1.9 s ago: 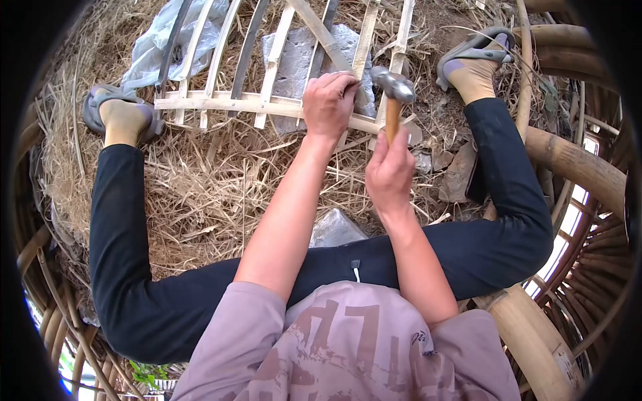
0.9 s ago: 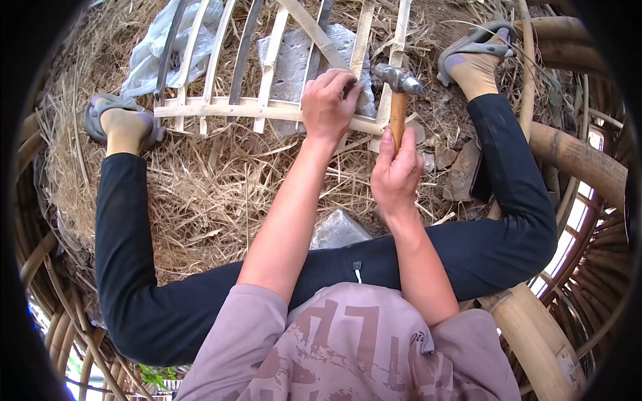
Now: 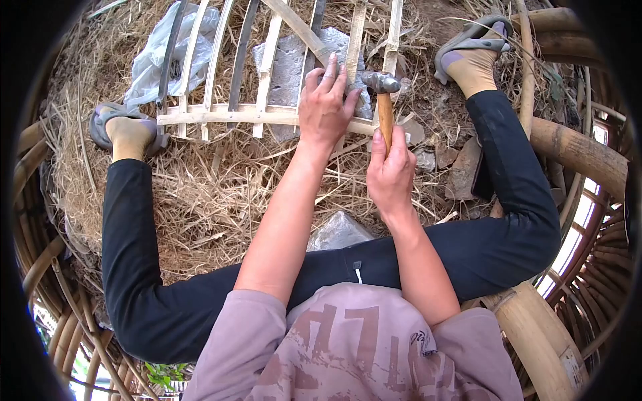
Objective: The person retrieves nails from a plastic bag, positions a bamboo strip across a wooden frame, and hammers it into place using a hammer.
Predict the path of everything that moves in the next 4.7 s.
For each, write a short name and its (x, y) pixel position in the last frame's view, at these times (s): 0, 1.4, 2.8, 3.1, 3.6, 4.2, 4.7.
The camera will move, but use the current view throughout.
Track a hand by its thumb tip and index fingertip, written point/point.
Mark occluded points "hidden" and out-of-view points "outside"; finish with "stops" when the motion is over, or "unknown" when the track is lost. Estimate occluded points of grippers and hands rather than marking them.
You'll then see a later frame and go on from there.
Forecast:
hammer with wooden handle: (385, 112) (369, 113) (394, 118) (389, 112) (379, 113) (380, 114) (375, 117)
grey-brown bamboo strip: (303, 30) (304, 33) (307, 40) (303, 32) (306, 35) (316, 49) (329, 63)
left hand: (359, 91)/(345, 69) (355, 98)/(344, 67) (356, 94)/(345, 65) (357, 92)/(353, 76) (353, 88)/(352, 83) (353, 85)/(354, 74) (352, 87)/(349, 84)

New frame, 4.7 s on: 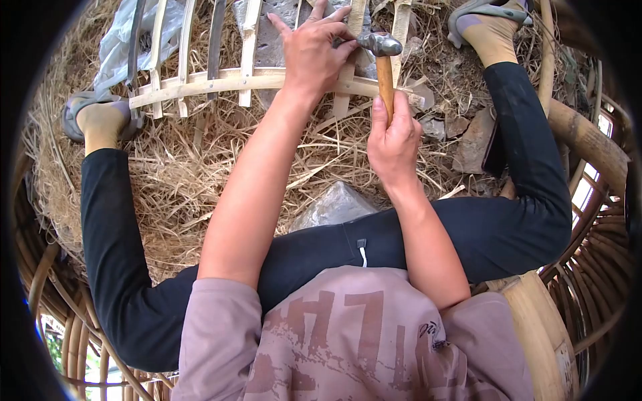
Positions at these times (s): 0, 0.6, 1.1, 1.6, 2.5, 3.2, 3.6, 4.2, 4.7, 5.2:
hammer with wooden handle: (385, 80) (388, 76) (392, 74) (390, 74) (402, 85) (391, 80) (405, 89) (424, 93) (402, 82) (397, 84)
grey-brown bamboo strip: (328, 15) (347, 35) (347, 33) stops
left hand: (357, 43)/(353, 40) (356, 41)/outside (351, 41)/outside stops
right hand: (378, 98)/(383, 103) (379, 97)/(383, 99) (381, 98)/(384, 97) (381, 98)/(385, 95) (383, 103)/(392, 102) (382, 100)/(390, 99) (383, 100)/(392, 97) (393, 102)/(395, 102) (387, 99)/(391, 107) (382, 101)/(387, 104)

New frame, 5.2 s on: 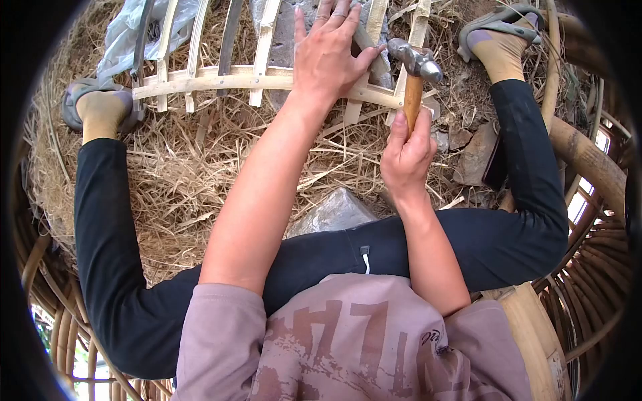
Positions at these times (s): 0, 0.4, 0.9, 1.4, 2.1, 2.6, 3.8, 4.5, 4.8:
hammer with wooden handle: (412, 96) (401, 95) (425, 103) (401, 89) (413, 98) (415, 99) (422, 100) (416, 92) (415, 101)
right hand: (396, 111)/(400, 115) (391, 112)/(398, 111) (401, 114)/(405, 116) (395, 114)/(403, 112) (392, 112)/(400, 108) (383, 106)/(391, 103) (399, 107)/(404, 110) (399, 110)/(401, 119) (398, 114)/(402, 118)

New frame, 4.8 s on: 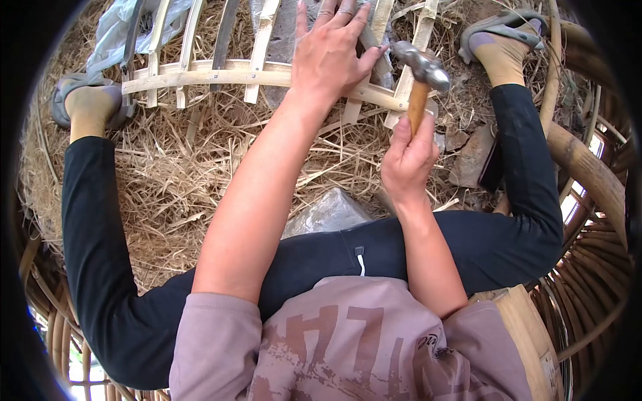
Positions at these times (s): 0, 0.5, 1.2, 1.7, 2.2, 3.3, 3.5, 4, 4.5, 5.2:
hammer with wooden handle: (418, 103) (419, 100) (436, 92) (404, 90) (411, 105) (451, 34) (449, 31) outside outside outside
slatted bamboo frame: (267, 22) (267, 22) (267, 22) (267, 22) (267, 22) outside outside outside (243, 10) (250, 2)
grey-brown bamboo strip: (368, 38) (369, 39) outside outside outside outside outside outside (241, 9) outside
left hand: (376, 46)/(367, 1) (377, 46)/(367, 1) (389, 54)/outside (388, 74)/(378, 3) (385, 72)/outside outside outside outside (190, 50)/(176, 64) (203, 38)/(188, 47)
right hand: (400, 116)/(404, 120) (401, 113)/(403, 118) (415, 107)/(415, 119) (388, 109)/(390, 119) (389, 119)/(392, 121) (426, 37)/(440, 44) (423, 36)/(438, 40) (434, 10)/(446, 9) outside outside

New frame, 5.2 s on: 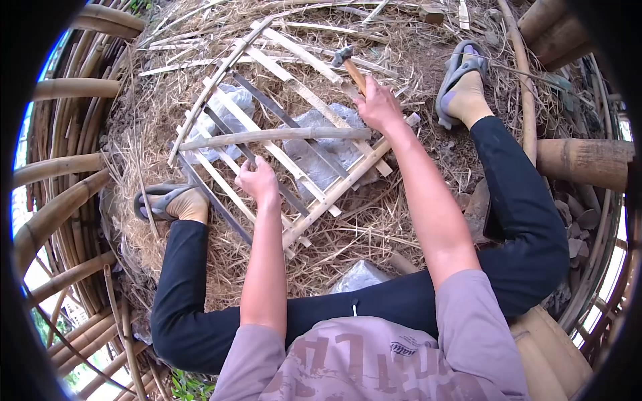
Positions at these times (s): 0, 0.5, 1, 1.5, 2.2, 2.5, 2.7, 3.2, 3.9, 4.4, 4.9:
hammer with wooden handle: (358, 80) (348, 82) (350, 82) (385, 118) (369, 159) (366, 163) (371, 161) (362, 157) (361, 157) (354, 156) (361, 159)
grey-brown bamboo strip: (277, 133) (269, 141) (272, 140) (275, 140) (273, 141) (274, 141) (273, 141) (273, 141) (269, 142) stops
left hand: (258, 158)/(251, 161) (304, 134)/(290, 116) (332, 117)/(327, 97) (331, 119)/(326, 98) (331, 118)/(327, 98) (331, 118)/(327, 98) (331, 118)/(326, 98) (332, 118)/(328, 100) (331, 117)/(319, 97) (325, 120)/(312, 96) (326, 120)/(315, 97)
right hand: (357, 99)/(366, 83) (353, 101)/(360, 84) (352, 100)/(363, 88) (371, 132)/(375, 139) (359, 174)/(363, 176) stops

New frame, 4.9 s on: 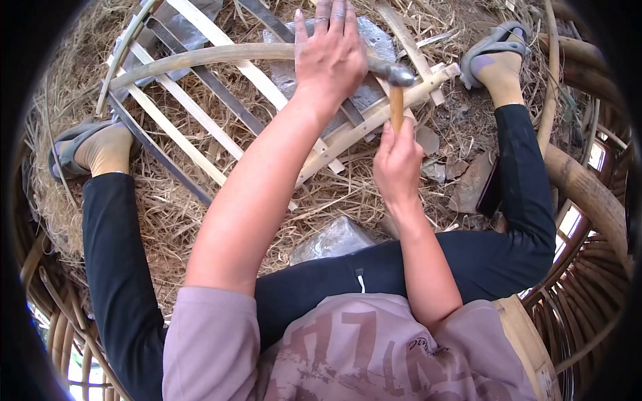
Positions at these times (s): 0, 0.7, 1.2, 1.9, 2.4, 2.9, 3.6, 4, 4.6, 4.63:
hammer with wooden handle: (396, 105) (396, 101) (399, 97) (404, 102) (446, 103) (445, 105) (434, 99) (431, 99) (424, 100) (424, 100)
slatted bamboo frame: (253, 54) (253, 54) (253, 54) (253, 54) (260, 62) (246, 64) (239, 64) stops
left hand: (356, 37)/(347, 1) (356, 38)/(345, 1) (356, 36)/(345, 0) (355, 36)/outside (346, 67)/(350, 45) (336, 64)/(352, 50) (138, 85)/(129, 101) (145, 62)/(117, 92) stops
right hand: (394, 124)/(398, 127) (403, 122)/(406, 123) (397, 118)/(404, 122) (394, 120)/(398, 128) (433, 109)/(429, 115) (431, 106)/(425, 115) (418, 104)/(414, 113) (416, 104)/(410, 113) (408, 105)/(404, 118) (407, 105)/(403, 118)

